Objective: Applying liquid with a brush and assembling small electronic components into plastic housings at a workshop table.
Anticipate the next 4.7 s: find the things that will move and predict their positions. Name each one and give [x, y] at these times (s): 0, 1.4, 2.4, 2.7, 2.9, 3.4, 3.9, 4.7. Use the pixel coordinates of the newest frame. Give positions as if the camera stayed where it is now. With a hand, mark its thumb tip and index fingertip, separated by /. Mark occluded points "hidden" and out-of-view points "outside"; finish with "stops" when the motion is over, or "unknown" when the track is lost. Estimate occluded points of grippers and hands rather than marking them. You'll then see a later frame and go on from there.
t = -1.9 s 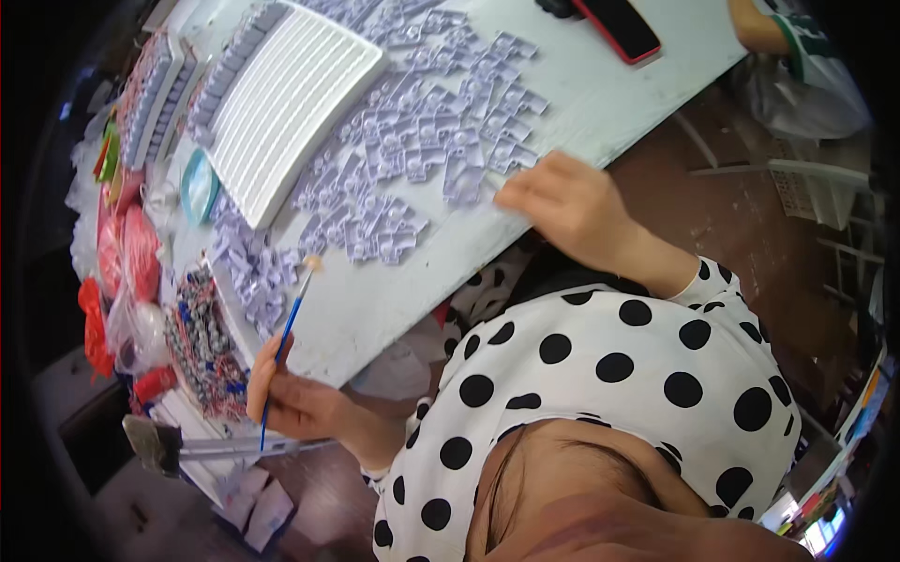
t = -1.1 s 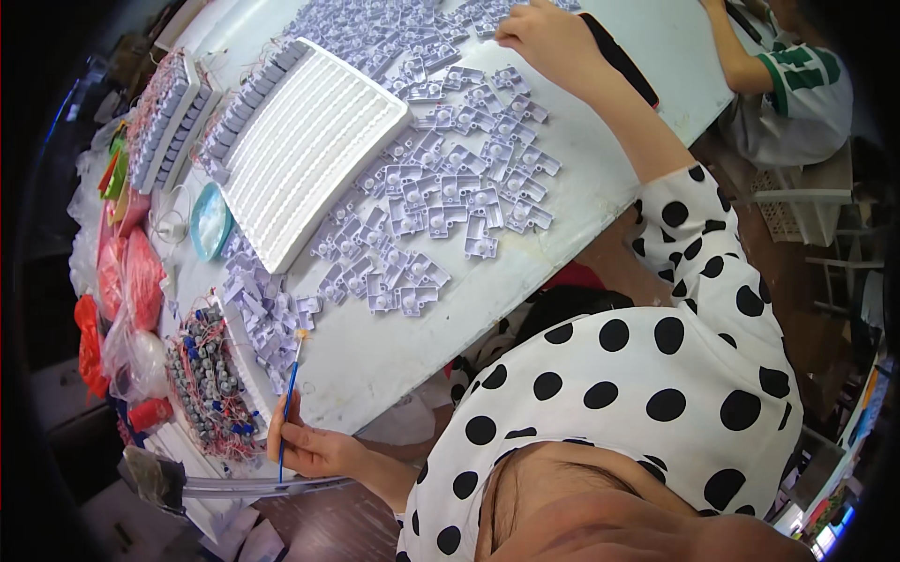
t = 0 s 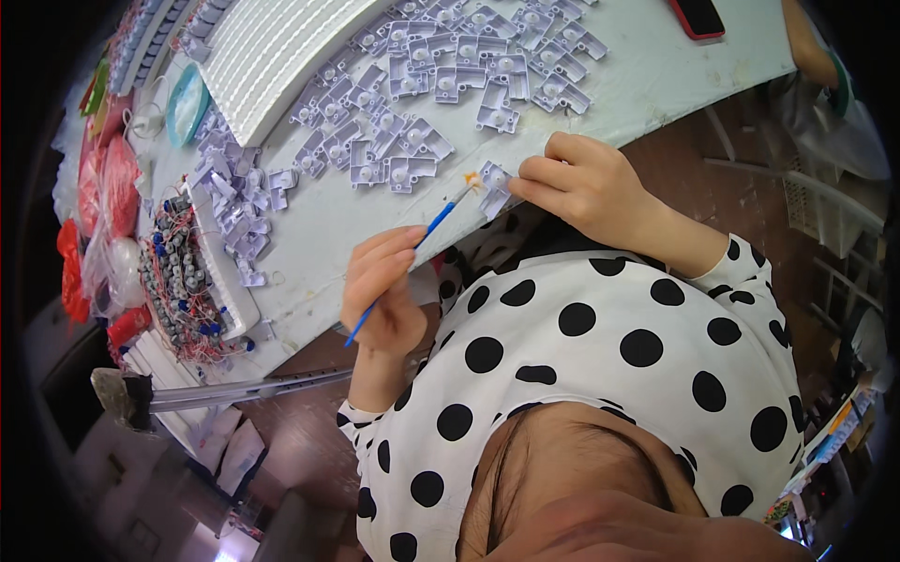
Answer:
blue-handled paintbrush: [409, 250] [437, 236] [410, 231] [405, 230] [405, 224] [414, 228] [414, 221] [393, 227]
lavender plastic housing: [494, 188] [486, 190] [485, 186] [486, 186] [487, 182] [481, 173] stops
left hand: [390, 265]/[395, 254] [425, 243]/[437, 234] [401, 236]/[406, 229] [388, 245]/[383, 224] [389, 240]/[384, 220] [408, 241]/[401, 220] [410, 227]/[406, 212] [374, 245]/[369, 226]
right hand: [543, 192]/[518, 181] [523, 191]/[506, 176] [536, 183]/[511, 171] [511, 212]/[506, 195] [498, 227]/[487, 215] [504, 207]/[504, 194] stops

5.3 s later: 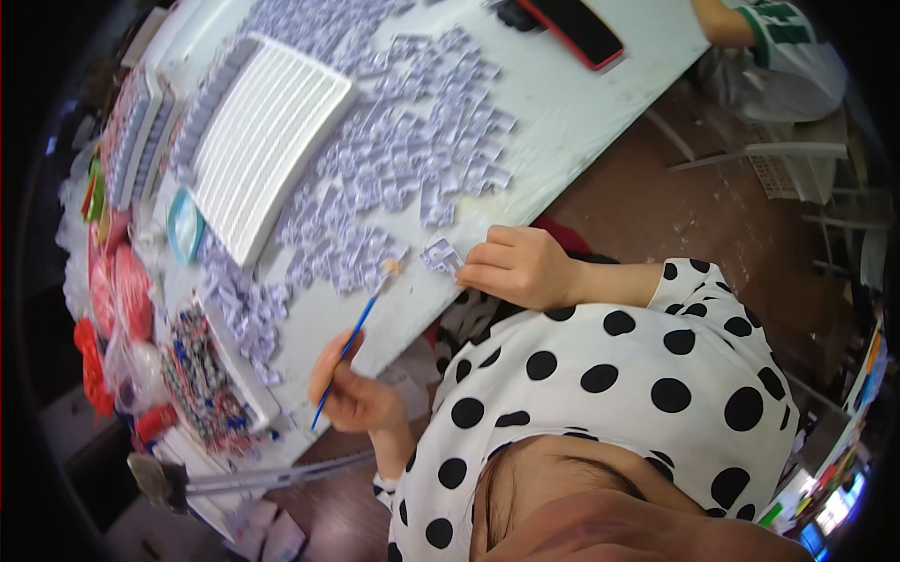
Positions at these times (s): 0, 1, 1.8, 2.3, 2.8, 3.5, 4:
blue-handled paintbrush: [349, 343] [289, 367] [249, 365] [154, 250] [115, 244] [405, 341] [411, 344]
lavender plastic housing: hidden hidden hidden [330, 94] [459, 292] [437, 278] [438, 278]
left hand: [332, 367]/[325, 352] [280, 401]/[274, 384] [240, 393]/[232, 378] [150, 249]/[150, 245] [128, 234]/[127, 225] [405, 342]/[408, 335] [399, 353]/[410, 341]
right hand: [474, 280]/[469, 273] [390, 25]/[389, 23] [381, 39]/[394, 34] [388, 71]/[386, 62] [489, 273]/[474, 266] [467, 269]/[463, 261] [466, 273]/[465, 263]

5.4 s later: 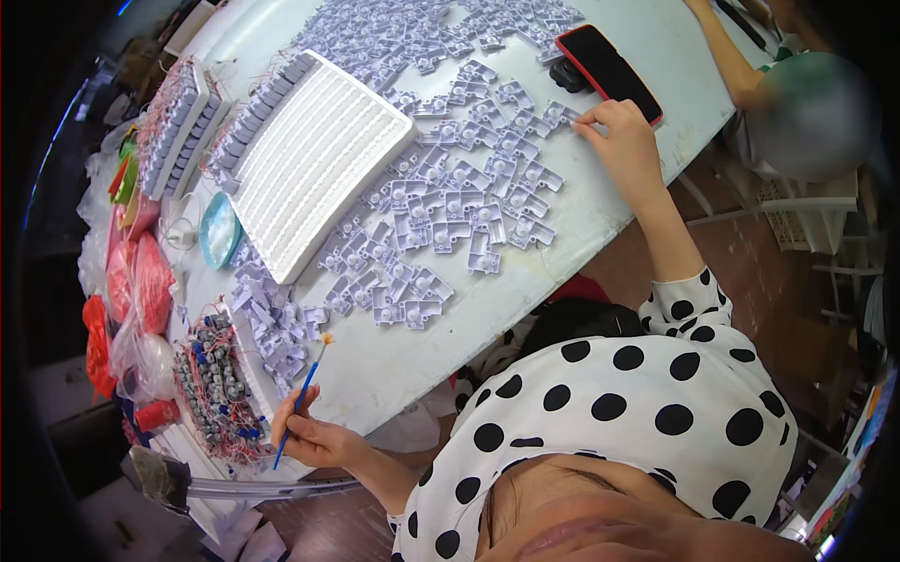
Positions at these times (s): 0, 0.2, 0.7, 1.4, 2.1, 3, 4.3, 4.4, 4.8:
blue-handled paintbrush: [300, 399] [298, 400] [299, 395] [321, 400] [191, 234] [391, 366] [452, 367] [438, 376] [447, 370]
lavender plastic housing: hidden hidden [403, 101] [505, 268] [497, 303] [467, 302] stops
left hand: [285, 424]/[284, 403] [287, 422]/[283, 403] [287, 420]/[283, 400] [303, 430]/[299, 409] [186, 233]/[188, 232] [371, 379]/[377, 358] [437, 369]/[447, 363] [433, 374]/[444, 364] [429, 372]/[441, 364]
right hand: [581, 125]/[587, 123] [572, 121]/[578, 117] [409, 108]/[395, 93] [519, 283]/[505, 265] [519, 323]/[515, 307] [493, 323]/[490, 311] [490, 324]/[503, 314] stops

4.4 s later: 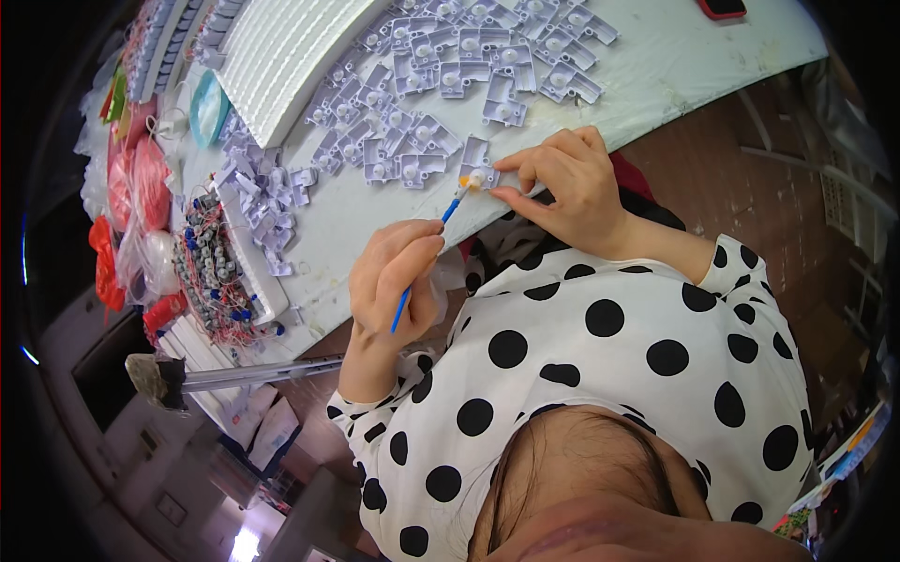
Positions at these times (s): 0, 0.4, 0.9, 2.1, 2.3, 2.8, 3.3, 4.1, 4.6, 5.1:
blue-handled paintbrush: [427, 247] [439, 241] [298, 271] [277, 270] [277, 269] [276, 276] [278, 281] [419, 259] [436, 245] [438, 240]
left hand: [423, 245]/[435, 233] [417, 242]/[431, 232] [270, 313]/[272, 282] [259, 303]/[259, 276] [258, 302]/[259, 274] [260, 314]/[257, 286] [260, 320]/[258, 292] [400, 275]/[405, 253] [412, 256]/[422, 240] [422, 247]/[430, 233]
right hand: [506, 191]/[523, 181] [505, 193]/[517, 179] [506, 186]/[524, 178] outside outside outside outside [521, 188]/[528, 179] [518, 189]/[521, 178] [516, 188]/[519, 177]

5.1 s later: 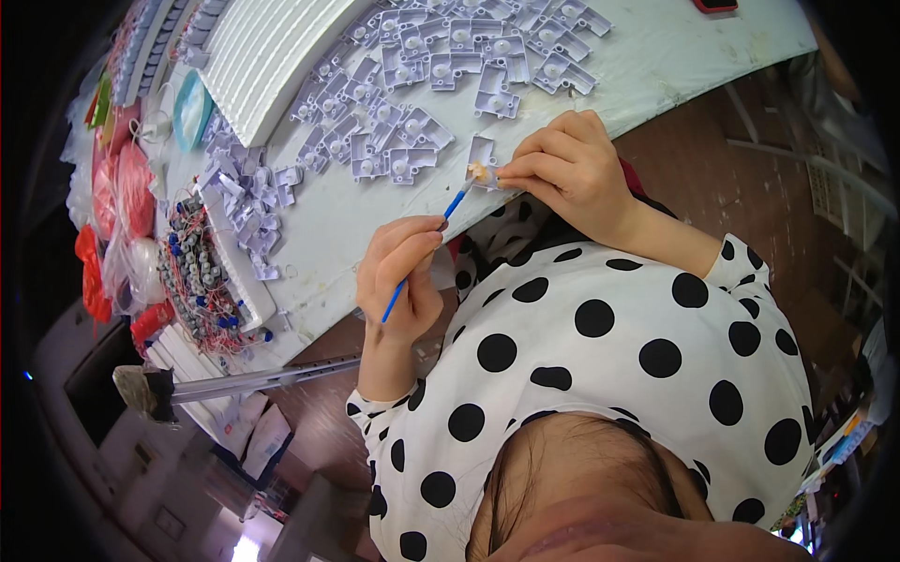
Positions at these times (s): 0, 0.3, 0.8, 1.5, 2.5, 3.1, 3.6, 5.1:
blue-handled paintbrush: [429, 239] [388, 231] [399, 243] [406, 242] [258, 303] [260, 305] [255, 291] [260, 305]
lavender plastic housing: [482, 163] [479, 169] [477, 169] [476, 168] [491, 137] hidden hidden hidden
left hand: [413, 247]/[420, 232] [362, 244]/[369, 226] [376, 252]/[381, 234] [393, 247]/[390, 230] [231, 346]/[235, 322] [241, 340]/[244, 319] [238, 321]/[241, 302] [244, 339]/[247, 320]
right hand: [506, 184]/[510, 172] [507, 185]/[516, 173] [507, 184]/[511, 172] [507, 182]/[508, 171] [520, 144]/[529, 134] outside outside outside

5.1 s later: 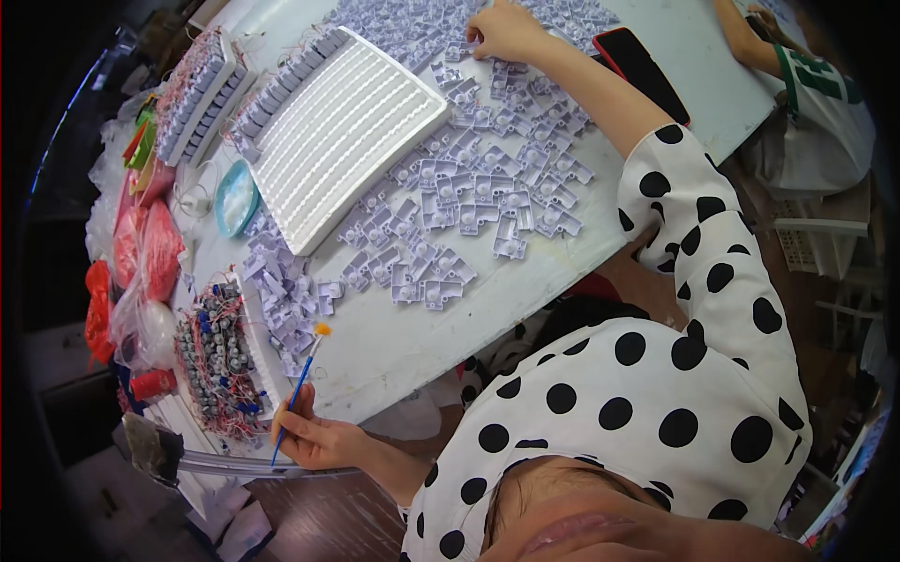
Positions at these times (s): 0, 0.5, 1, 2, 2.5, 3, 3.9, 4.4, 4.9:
blue-handled paintbrush: [295, 393] [297, 400] [414, 376] [449, 369] [448, 364] [424, 385] [408, 308] [409, 308] [339, 364]
small round white cap: hidden hidden hidden hidden [535, 314] [532, 319] hidden hidden [479, 306]
left hand: [278, 420]/[279, 404] [281, 426]/[283, 410] [390, 398]/[389, 378] [439, 376]/[446, 368] [441, 371]/[444, 363] [425, 408]/[423, 387] [482, 314]/[483, 300] [471, 314]/[473, 300] [364, 389]/[349, 336]
right hand: [477, 49]/[478, 37] [472, 46]/[478, 37] [523, 309]/[517, 294] [514, 313]/[510, 292] stops

